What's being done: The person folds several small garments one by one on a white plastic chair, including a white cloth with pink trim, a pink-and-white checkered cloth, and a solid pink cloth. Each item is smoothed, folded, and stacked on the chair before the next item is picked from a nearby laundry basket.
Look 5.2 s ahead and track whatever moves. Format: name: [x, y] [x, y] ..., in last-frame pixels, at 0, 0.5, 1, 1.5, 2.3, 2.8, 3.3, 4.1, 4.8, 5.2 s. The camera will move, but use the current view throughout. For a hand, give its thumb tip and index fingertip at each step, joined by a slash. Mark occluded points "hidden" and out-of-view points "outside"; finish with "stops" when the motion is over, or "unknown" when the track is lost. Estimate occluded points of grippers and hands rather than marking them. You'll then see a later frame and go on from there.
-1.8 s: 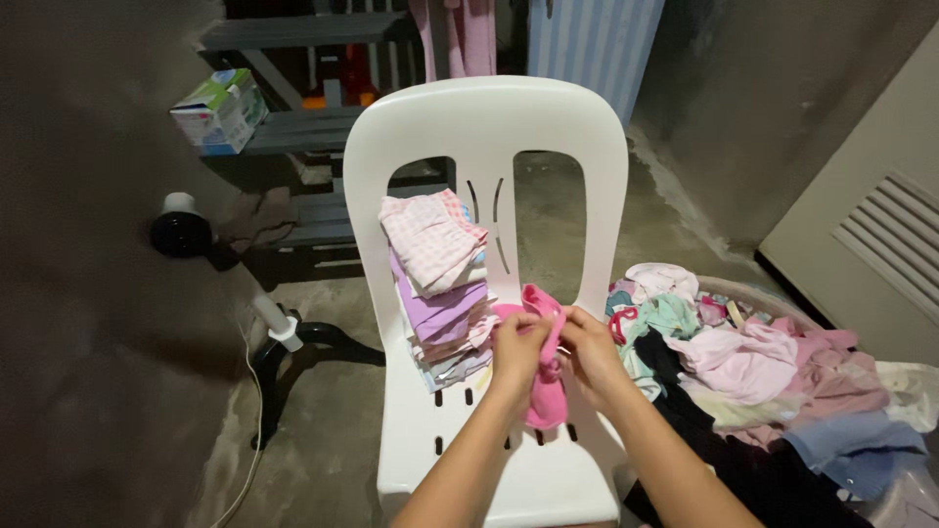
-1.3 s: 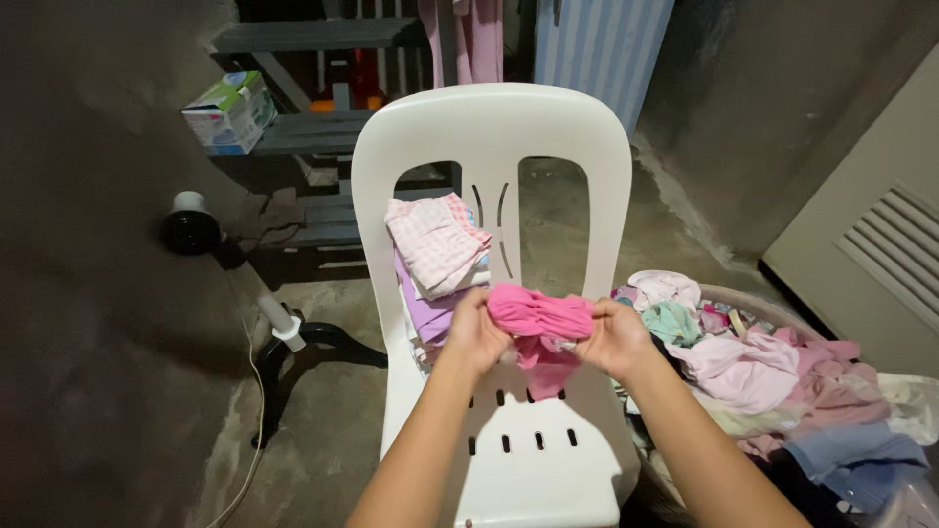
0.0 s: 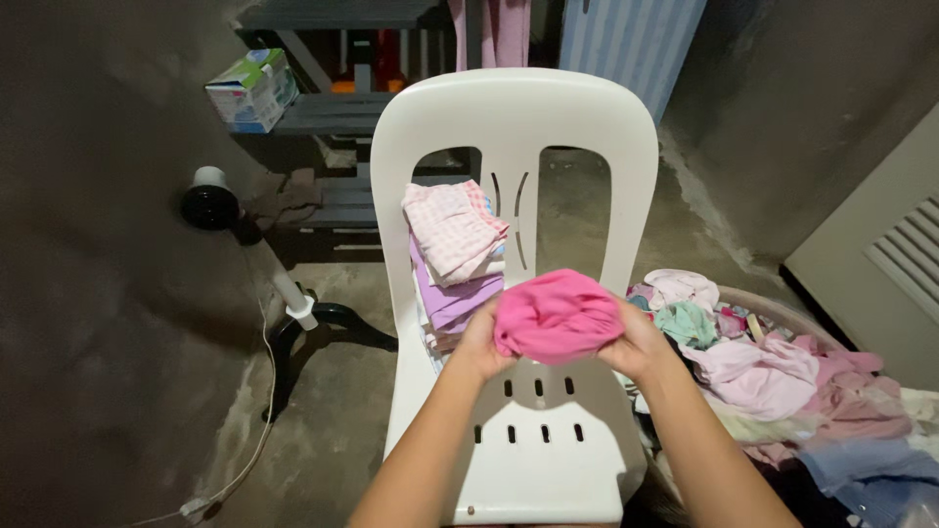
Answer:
bright pink camisole: [558, 315] [552, 316] [542, 318] [546, 309] [592, 330] [573, 354] [572, 314] [587, 196] [587, 321] [575, 321]
left hand: [511, 296]/[535, 298] [533, 301]/[546, 314] [516, 325]/[524, 325] [502, 273]/[541, 274] [495, 323]/[495, 317] [582, 303]/[578, 298] [494, 248]/[511, 238] [458, 152]/[473, 131] [460, 232]/[474, 245] [457, 300]/[473, 296]
right hand: [597, 285]/[570, 290] [568, 318]/[553, 293] [570, 290]/[548, 287] [572, 301]/[554, 306] [691, 267]/[670, 268] [590, 280]/[588, 287] [655, 265]/[654, 264] [749, 155]/[737, 157] [735, 260]/[734, 259] [701, 306]/[717, 315]

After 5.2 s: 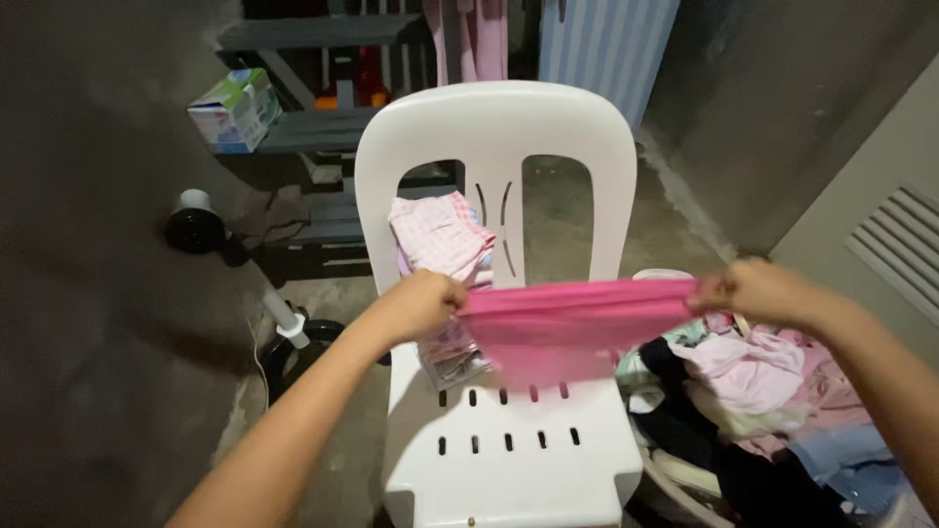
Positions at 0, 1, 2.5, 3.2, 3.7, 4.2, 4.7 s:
bright pink camisole: [569, 326] [571, 303] [561, 420] [573, 359] [557, 301] [553, 249] [565, 235]
left hand: [452, 308]/[467, 303] [458, 257]/[446, 252] [503, 396]/[488, 401] [494, 336]/[501, 315] [455, 255]/[471, 245] [453, 216]/[448, 196] [445, 188]/[450, 196]
right hand: [692, 307]/[709, 315] [713, 252]/[717, 253] [607, 384]/[622, 389] [656, 312]/[643, 306] [672, 222]/[664, 226] [658, 217]/[663, 196] [715, 193]/[709, 203]

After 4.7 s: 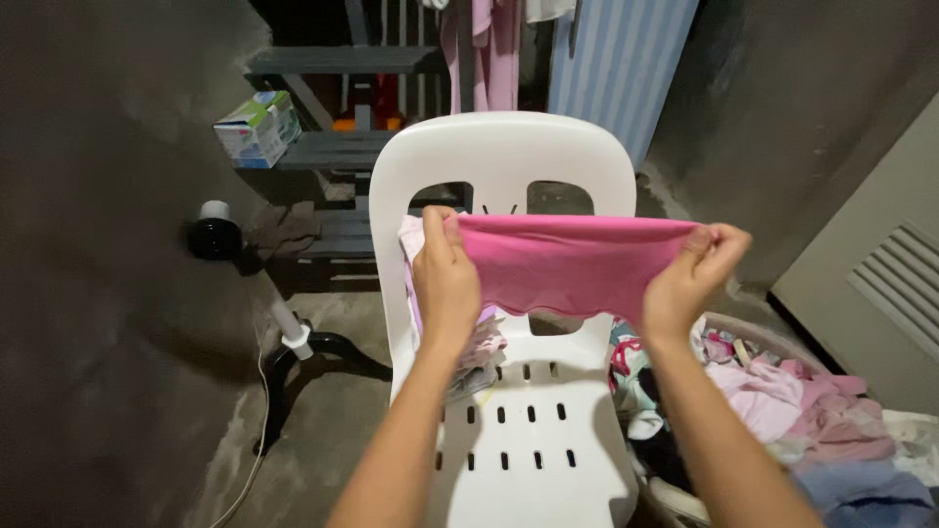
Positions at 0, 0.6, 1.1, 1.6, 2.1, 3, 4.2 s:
bright pink camisole: [565, 264] [552, 292] [557, 300] [514, 312] [564, 316] [445, 248] [491, 274]
stack of folded pastel clothes: [467, 330] [467, 330] [467, 330] [467, 330] [467, 330] [467, 330] [439, 309]
left hand: [452, 218]/[457, 224] [574, 209]/[570, 196] [548, 274]/[533, 282] [494, 278]/[477, 274] [536, 331]/[531, 305] [434, 240]/[421, 217] [444, 344]/[449, 346]
right hand: [707, 227]/[703, 236] [589, 172]/[571, 194] [564, 202]/[567, 235] [543, 266]/[561, 257] [604, 287]/[616, 276] [441, 230]/[455, 214] [470, 287]/[463, 249]

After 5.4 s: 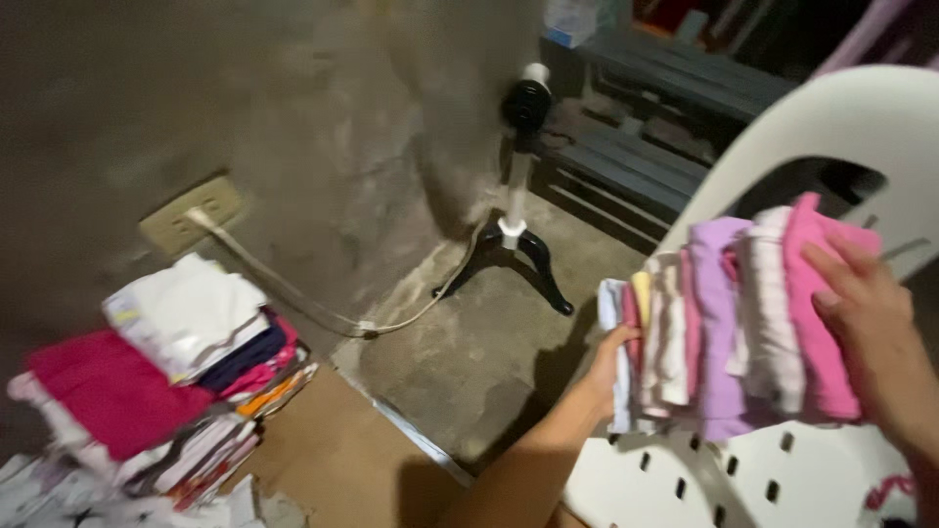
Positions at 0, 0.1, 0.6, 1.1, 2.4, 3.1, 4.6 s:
bright pink camisole: [825, 301] [744, 288] [319, 391] [320, 406] [285, 429] [253, 441] [165, 495]
stack of folded pastel clothes: [712, 331] [644, 329] [306, 439] [310, 440] [284, 458] [261, 468] [225, 504]
left hand: [635, 331]/[663, 337] [582, 327]/[611, 335] [332, 415]/[356, 389] [339, 419]/[350, 397] [291, 444]/[325, 420] [237, 448]/[196, 441] [447, 352]/[422, 299]
right hand: [813, 303]/[802, 252] [750, 293]/[725, 242] [291, 428]/[259, 373] [279, 446]/[243, 405] [269, 477]/[242, 420] [267, 458]/[259, 390] [409, 385]/[402, 337]

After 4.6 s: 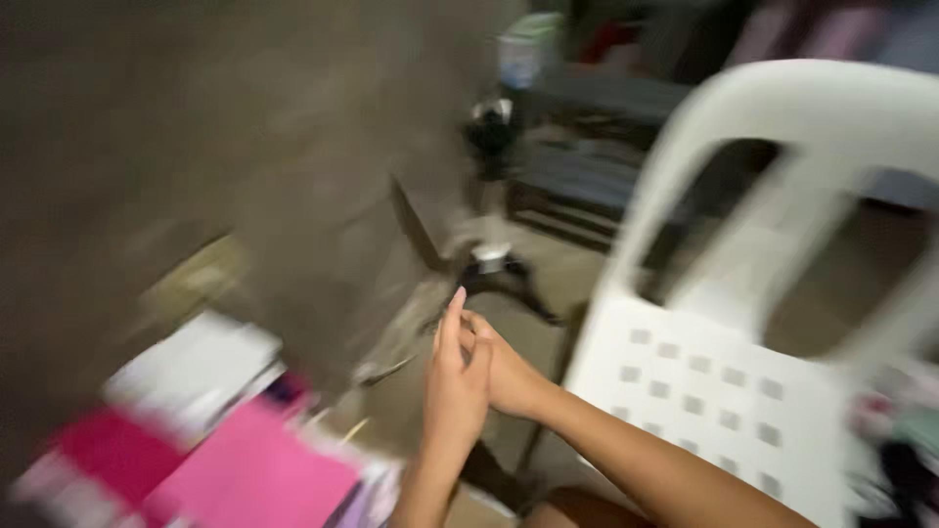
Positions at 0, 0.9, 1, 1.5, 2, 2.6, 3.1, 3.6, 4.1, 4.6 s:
pale pink baby shirt: hidden outside outside outside outside [815, 411] [750, 399] [763, 397] [792, 367] [727, 409]
left hand: [483, 334]/[458, 292] outside outside outside outside [768, 397]/[801, 356] [729, 365]/[756, 360] [778, 346]/[780, 343] [698, 275]/[711, 283] [698, 368]/[684, 324]
right hand: [451, 374]/[441, 332] outside outside outside outside [912, 402]/[904, 379] [770, 367]/[786, 336] [786, 346]/[783, 350] [934, 350]/[906, 347] [779, 383]/[794, 367]

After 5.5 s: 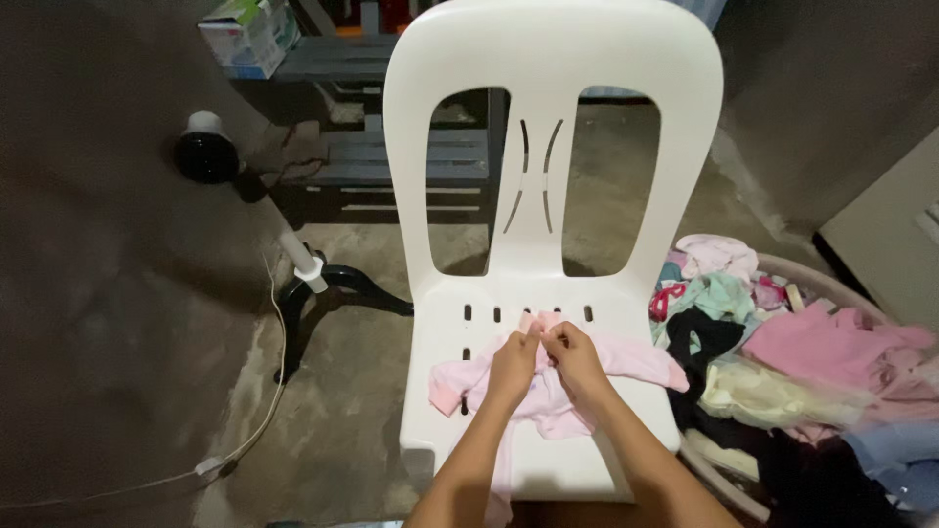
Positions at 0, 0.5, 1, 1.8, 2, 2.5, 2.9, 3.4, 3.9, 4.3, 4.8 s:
pale pink baby shirt: [546, 384] [556, 354] [540, 359] [555, 383] [557, 384] [559, 381] [545, 393] [541, 393] [550, 391] [558, 377] [552, 365]
left hand: [536, 332]/[531, 355] [521, 292]/[540, 286] [497, 251]/[521, 240] [558, 288]/[563, 314] [554, 289]/[567, 313] [534, 276]/[544, 302] [526, 266]/[538, 293] [518, 263]/[527, 291] [561, 280]/[555, 305] [539, 288]/[559, 297] [515, 266]/[513, 291]
right hand: [546, 336]/[547, 344] [580, 290]/[572, 293] [545, 294]/[552, 323] [571, 280]/[561, 298] [576, 281]/[575, 304] [583, 277]/[577, 301] [554, 306]/[557, 326] [556, 303]/[558, 323] [569, 285]/[563, 298] [592, 278]/[593, 302] [622, 275]/[621, 271]

